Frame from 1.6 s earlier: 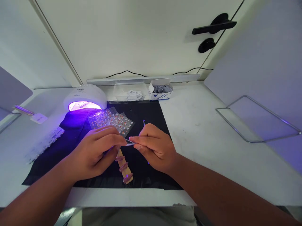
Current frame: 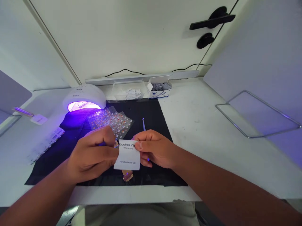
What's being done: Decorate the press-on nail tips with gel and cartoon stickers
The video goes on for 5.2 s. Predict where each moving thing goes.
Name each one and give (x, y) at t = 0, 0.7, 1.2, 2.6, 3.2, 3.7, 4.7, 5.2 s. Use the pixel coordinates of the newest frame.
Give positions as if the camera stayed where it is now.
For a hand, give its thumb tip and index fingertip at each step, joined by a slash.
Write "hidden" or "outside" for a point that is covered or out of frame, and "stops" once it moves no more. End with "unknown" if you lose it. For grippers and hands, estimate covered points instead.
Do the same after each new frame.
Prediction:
white alcohol pad wrapper: (127, 155) (138, 103) (130, 82) hidden hidden hidden hidden hidden
small white alcohol wipe: hidden (74, 99) (95, 105) (115, 138) (116, 138) (114, 137) (107, 132) (116, 138)
left hand: (118, 152)/(124, 161) (77, 98)/(75, 99) (94, 106)/(92, 99) (114, 138)/(115, 140) (114, 139)/(115, 142) (113, 138)/(114, 142) (105, 130)/(106, 134) (114, 136)/(116, 140)
right hand: (132, 146)/(140, 153) (142, 96)/(150, 108) (130, 76)/(134, 74) (132, 143)/(117, 147) (131, 148)/(118, 147) (131, 147)/(118, 148) (130, 149)/(115, 147) (130, 152)/(120, 149)

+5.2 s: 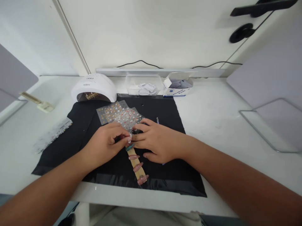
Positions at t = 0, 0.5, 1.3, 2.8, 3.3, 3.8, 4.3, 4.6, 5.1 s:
small white alcohol wipe: (130, 137) (130, 138) (128, 139) (125, 140) (121, 141) (133, 146) (132, 145) (131, 147) (127, 150)
left hand: (128, 136)/(129, 140) (128, 136)/(130, 140) (126, 138)/(128, 141) (124, 139)/(124, 144) (121, 138)/(120, 145) (130, 145)/(132, 148) (130, 145)/(130, 150) (130, 145)/(129, 152) (126, 148)/(126, 154)
right hand: (142, 154)/(132, 149) (142, 154)/(133, 150) (142, 155)/(132, 150) (141, 153)/(129, 149) (142, 153)/(129, 148) (148, 161)/(133, 153) (145, 164)/(133, 156) (146, 164)/(134, 157) (146, 164)/(130, 157)

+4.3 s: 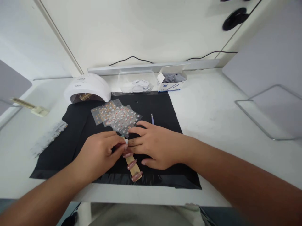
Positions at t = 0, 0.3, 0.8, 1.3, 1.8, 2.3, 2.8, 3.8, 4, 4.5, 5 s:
small white alcohol wipe: (126, 143) (126, 144) (121, 148) (125, 145) (119, 147) (119, 155) (129, 155) (127, 154) (123, 155) (127, 165) (133, 163)
left hand: (124, 142)/(125, 147) (124, 143)/(124, 149) (120, 145)/(121, 152) (123, 144)/(122, 151) (117, 145)/(117, 150) (117, 155)/(121, 154) (127, 154)/(130, 158) (125, 154)/(127, 157) (120, 155)/(123, 157) (123, 165)/(127, 168) (131, 163)/(132, 164)
right hand: (141, 160)/(129, 153) (141, 160)/(129, 154) (141, 160)/(126, 154) (140, 160)/(129, 154) (140, 158)/(124, 153) (149, 165)/(129, 157) (147, 170)/(129, 162) (145, 170)/(128, 162) (145, 170)/(125, 163) (153, 168)/(131, 166) (151, 182)/(132, 173)

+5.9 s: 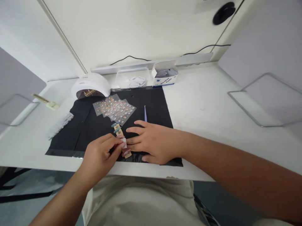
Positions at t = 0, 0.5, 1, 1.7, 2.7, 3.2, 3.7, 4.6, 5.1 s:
small white alcohol wipe: (124, 143) (121, 146) (124, 152) (125, 152) (109, 153) (95, 119) (133, 64) hidden hidden
left hand: (122, 143)/(124, 145) (118, 146)/(120, 149) (123, 153)/(126, 155) (124, 153)/(125, 155) (107, 155)/(110, 156) (92, 119)/(91, 110) (132, 63)/(130, 60) (90, 104)/(88, 100) (97, 101)/(95, 98)
right hand: (141, 157)/(125, 153) (141, 159)/(123, 153) (146, 165)/(128, 158) (145, 170)/(124, 159) (146, 169)/(123, 159) (150, 142)/(150, 140) (152, 130)/(158, 131) (149, 114)/(157, 119) (152, 115)/(159, 119)

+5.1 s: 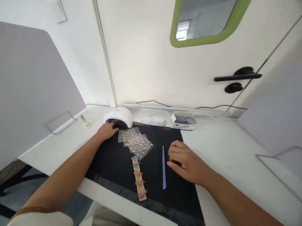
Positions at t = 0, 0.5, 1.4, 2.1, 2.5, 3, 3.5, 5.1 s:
wooden holder with pink nail tips: (114, 122) (114, 124) (114, 127) (106, 139) (103, 142) (104, 141) (85, 148) (65, 141)
right hand: (167, 160)/(174, 166) (165, 163)/(173, 170) (166, 161)/(174, 168) (163, 161)/(171, 167) (163, 159)/(169, 165) (164, 158)/(170, 164) (164, 158)/(170, 163) (162, 164)/(160, 168)

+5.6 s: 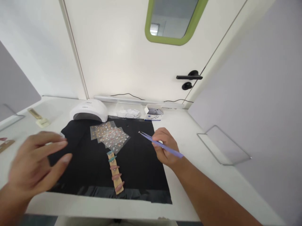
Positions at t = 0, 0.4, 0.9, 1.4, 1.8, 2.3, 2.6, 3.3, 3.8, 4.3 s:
wooden holder with teal and pink nail tips: (115, 172) (115, 172) (115, 172) (115, 169) (124, 155) (127, 159) (128, 162) (130, 165) (130, 164) (131, 166)
purple tweezers: (161, 145) (168, 132) (161, 132) (153, 133) (148, 136) (139, 141) (138, 142) (143, 145) (153, 179) (154, 190)
right hand: (154, 141)/(150, 141) (162, 132)/(162, 133) (158, 129)/(158, 132) (150, 130)/(152, 133) (142, 133)/(146, 136) (137, 137)/(138, 140) (137, 140)/(136, 139) (141, 143)/(141, 142) (149, 174)/(149, 172) (150, 183)/(149, 179)

